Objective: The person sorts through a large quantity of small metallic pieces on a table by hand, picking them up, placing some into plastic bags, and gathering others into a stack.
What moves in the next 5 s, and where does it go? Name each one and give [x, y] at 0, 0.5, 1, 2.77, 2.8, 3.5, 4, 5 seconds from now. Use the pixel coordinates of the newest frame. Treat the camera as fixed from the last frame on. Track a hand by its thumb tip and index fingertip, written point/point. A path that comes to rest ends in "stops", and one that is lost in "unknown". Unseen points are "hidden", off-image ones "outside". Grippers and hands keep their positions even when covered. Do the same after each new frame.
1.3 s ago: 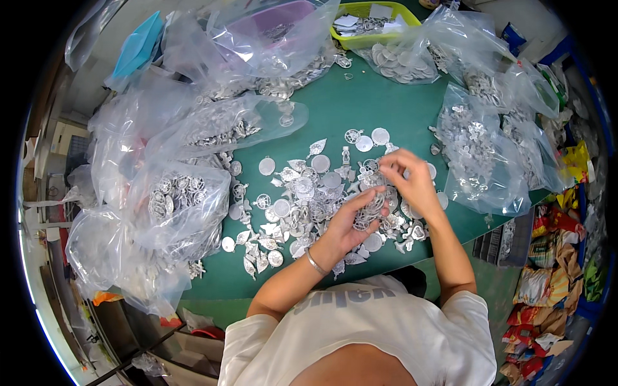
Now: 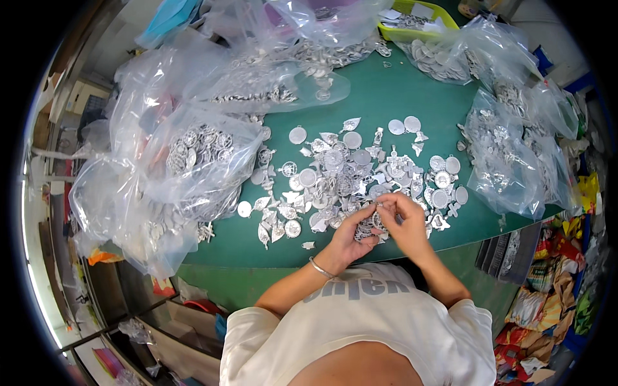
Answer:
stack of silver openwork pendants: [369, 225] [349, 229] [346, 228] [339, 243] [340, 243] [343, 248] [344, 247] [359, 239]
round silver openwork pendant: hidden [367, 181] [353, 212] hidden hidden hidden hidden hidden
left hand: [368, 205]/[379, 205] [339, 205]/[360, 202] [342, 210]/[354, 200] [338, 223]/[347, 223] [337, 223]/[347, 224] [345, 231]/[353, 232] [343, 228]/[349, 226] [350, 214]/[362, 219]
right hand: [380, 210]/[377, 204] [355, 192]/[356, 179] [360, 201]/[361, 193] [365, 191]/[360, 180] [370, 190]/[365, 180] [334, 188]/[344, 181] [360, 179]/[366, 175] [447, 130]/[444, 117]

